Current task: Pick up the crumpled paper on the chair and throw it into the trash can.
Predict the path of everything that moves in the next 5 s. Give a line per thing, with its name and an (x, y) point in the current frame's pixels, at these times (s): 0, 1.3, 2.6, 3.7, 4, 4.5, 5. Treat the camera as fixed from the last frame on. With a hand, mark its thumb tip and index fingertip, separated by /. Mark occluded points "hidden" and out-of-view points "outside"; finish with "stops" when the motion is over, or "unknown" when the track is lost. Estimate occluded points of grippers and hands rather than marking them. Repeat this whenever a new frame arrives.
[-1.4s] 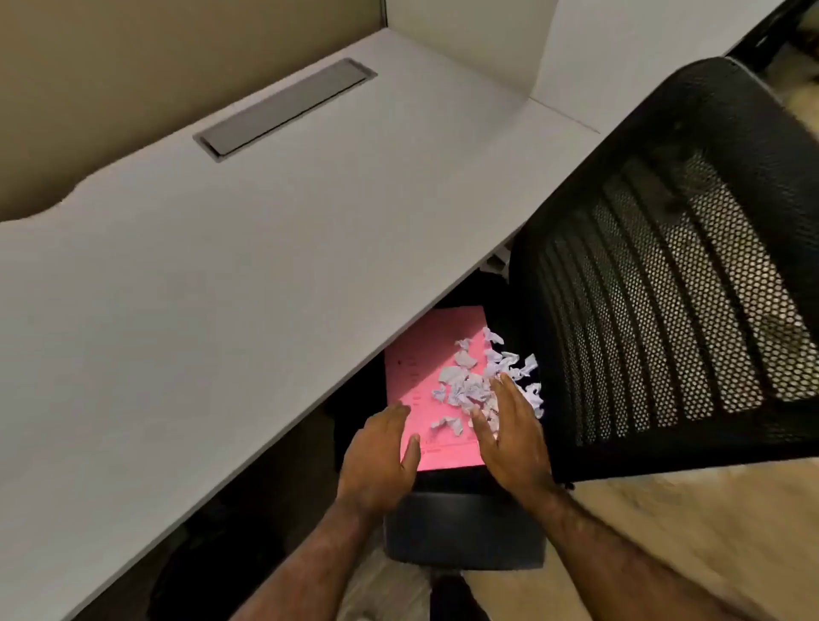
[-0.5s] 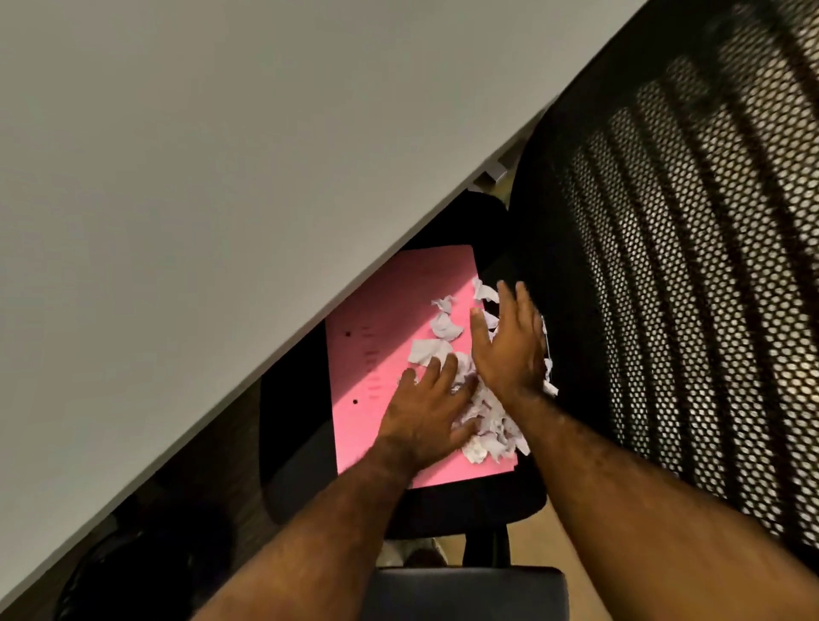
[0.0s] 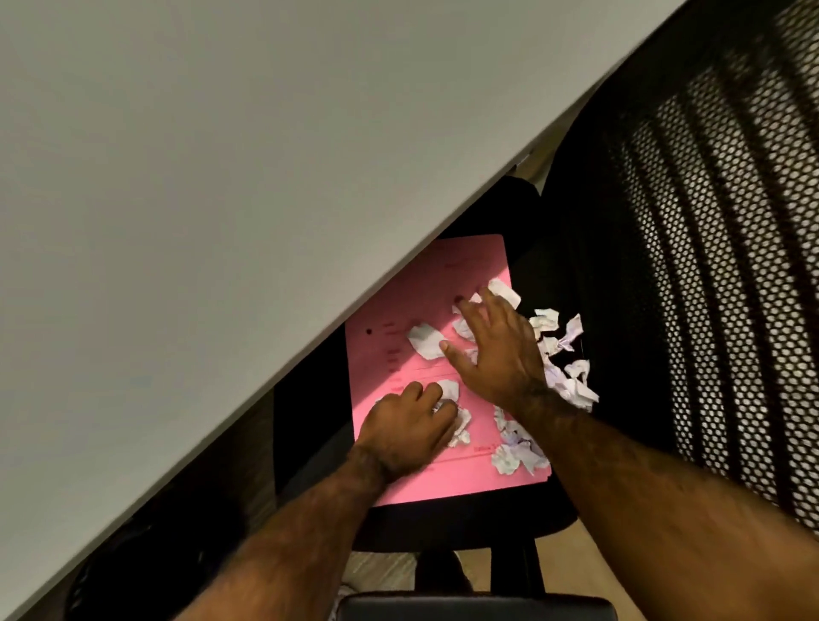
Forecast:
crumpled white paper scraps: (452, 410) (267, 531) (126, 613) hidden hidden hidden hidden
crumpled white paper scraps: (467, 323) (306, 424) (127, 593) hidden hidden hidden hidden
crumpled white paper scraps: (550, 391) (550, 391) (550, 391) (550, 391) (550, 391) (534, 403) (529, 358)
left hand: (455, 418)/(441, 409) (276, 526)/(271, 541) (127, 614)/(123, 610) outside (348, 587)/(335, 507) (528, 492)/(497, 391) (498, 444)/(497, 417)
right hand: (447, 341)/(461, 304) (320, 426)/(324, 423) (117, 609)/(132, 572) outside (409, 523)/(437, 454) (542, 366)/(566, 340) (524, 357)/(544, 345)

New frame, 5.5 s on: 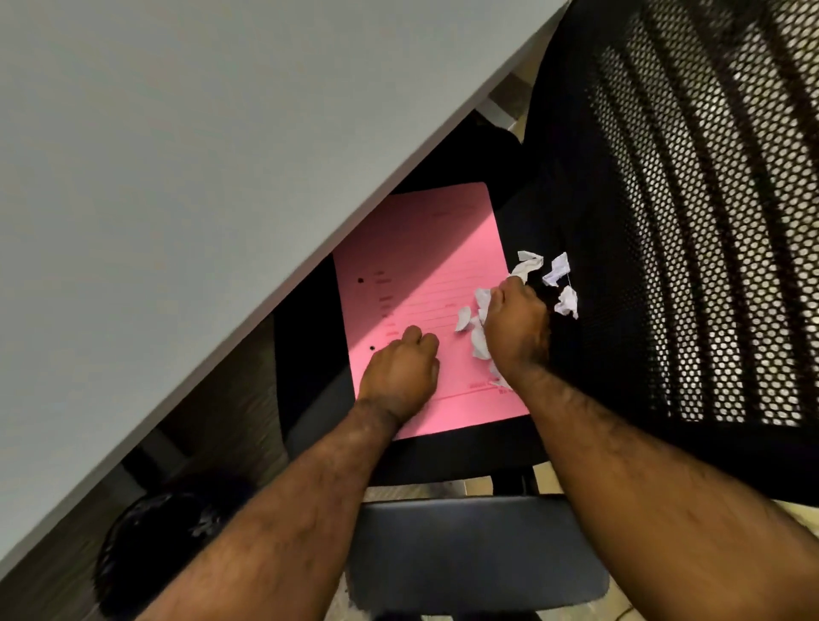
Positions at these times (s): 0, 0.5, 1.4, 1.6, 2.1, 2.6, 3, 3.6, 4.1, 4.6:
crumpled white paper scraps: (482, 328) (406, 346) (193, 529) (164, 544) (207, 525) (207, 525) (207, 525) (207, 525) hidden hidden
crumpled white paper scraps: (552, 277) (552, 277) (552, 277) (552, 277) (552, 277) (552, 277) (552, 277) (552, 277) (544, 269) (527, 256)
left hand: (428, 355)/(422, 352) (296, 422)/(300, 424) outside outside (152, 608)/(136, 591) outside (174, 572)/(196, 537) (514, 415)/(467, 310) (503, 342)/(490, 303) (448, 318)/(430, 329)
right hand: (500, 287)/(504, 293) (403, 309)/(396, 320) (117, 549)/(126, 552) (84, 567)/(100, 575) (136, 577)/(141, 561) outside (172, 558)/(196, 538) (521, 302)/(554, 281) (506, 267)/(552, 253) (516, 273)/(527, 263)

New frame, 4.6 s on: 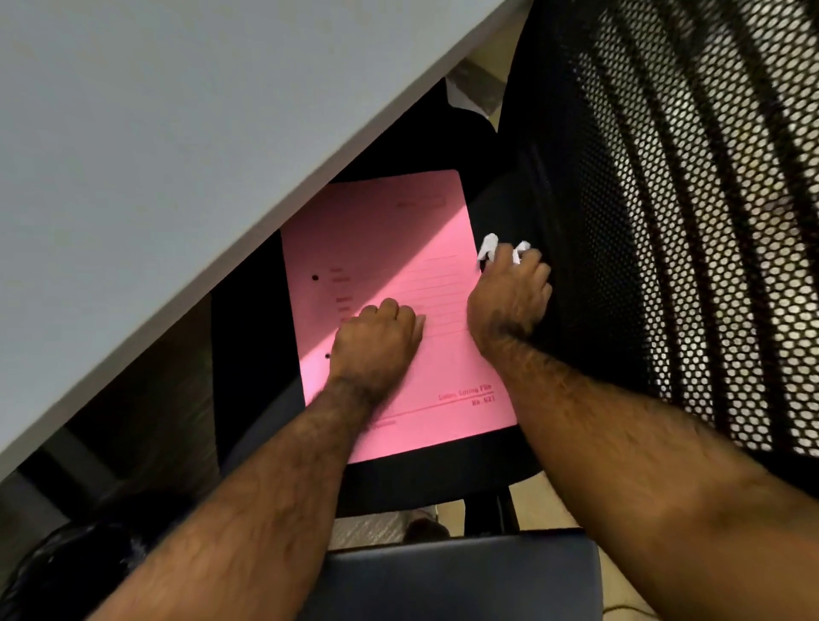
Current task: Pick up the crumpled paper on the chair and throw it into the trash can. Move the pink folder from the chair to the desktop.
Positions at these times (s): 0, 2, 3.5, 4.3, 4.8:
pink folder: (394, 310) (394, 310) (394, 310) (438, 490) hidden
crumpled white paper scraps: (503, 252) outside hidden hidden hidden
left hand: (416, 320)/(395, 333) outside (335, 414)/(310, 363) outside/(287, 598) unknown
right hand: (491, 270)/(502, 259) outside (486, 379)/(533, 363) (718, 567)/(689, 481) unknown

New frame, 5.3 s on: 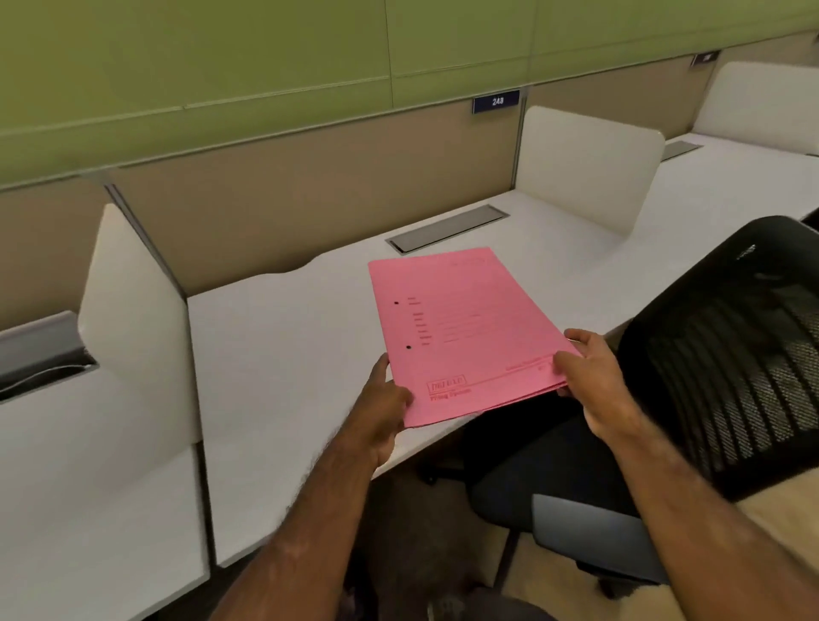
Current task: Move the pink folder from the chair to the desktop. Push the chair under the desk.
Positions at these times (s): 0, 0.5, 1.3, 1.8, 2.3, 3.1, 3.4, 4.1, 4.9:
pink folder: (461, 333) (394, 275) (368, 277) (366, 270) stops
black mesh office chair: (678, 416) (678, 416) (678, 416) (678, 416) (678, 416) (678, 416) (678, 416) (765, 413) (801, 558)
left hand: (419, 389)/(408, 347) (363, 313)/(350, 293) (355, 303)/(343, 301) (357, 301)/(346, 299) (353, 307)/(350, 305) (443, 361)/(431, 345) (595, 347)/(576, 330) outside outside
right hand: (554, 364)/(562, 336) (458, 289)/(453, 265) (412, 276)/(421, 269) (402, 281)/(410, 271) (391, 302)/(393, 300) (503, 337)/(499, 339) (668, 296)/(657, 297) outside outside

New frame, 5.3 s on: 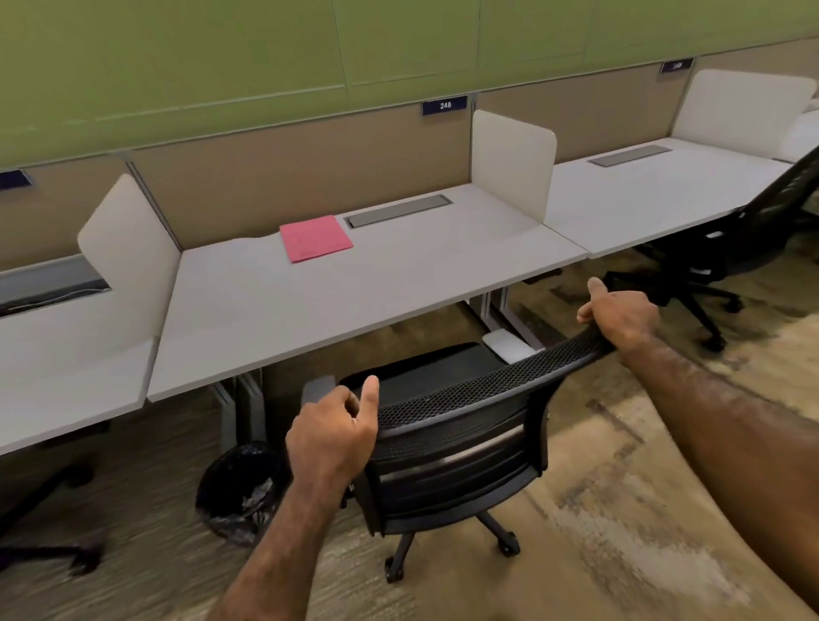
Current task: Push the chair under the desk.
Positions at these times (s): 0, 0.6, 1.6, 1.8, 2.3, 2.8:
black mesh office chair: (454, 442) (410, 427) (397, 314) (398, 309) (397, 299) (394, 297)
left hand: (375, 378)/(358, 424) (318, 343)/(291, 324) (308, 256)/(278, 250) (307, 249)/(278, 247) (303, 243)/(270, 240) (303, 244)/(270, 253)
right hand: (597, 280)/(583, 319) (534, 265)/(534, 284) (451, 214)/(462, 223) (447, 211)/(457, 222) (443, 202)/(450, 214) (447, 196)/(455, 207)

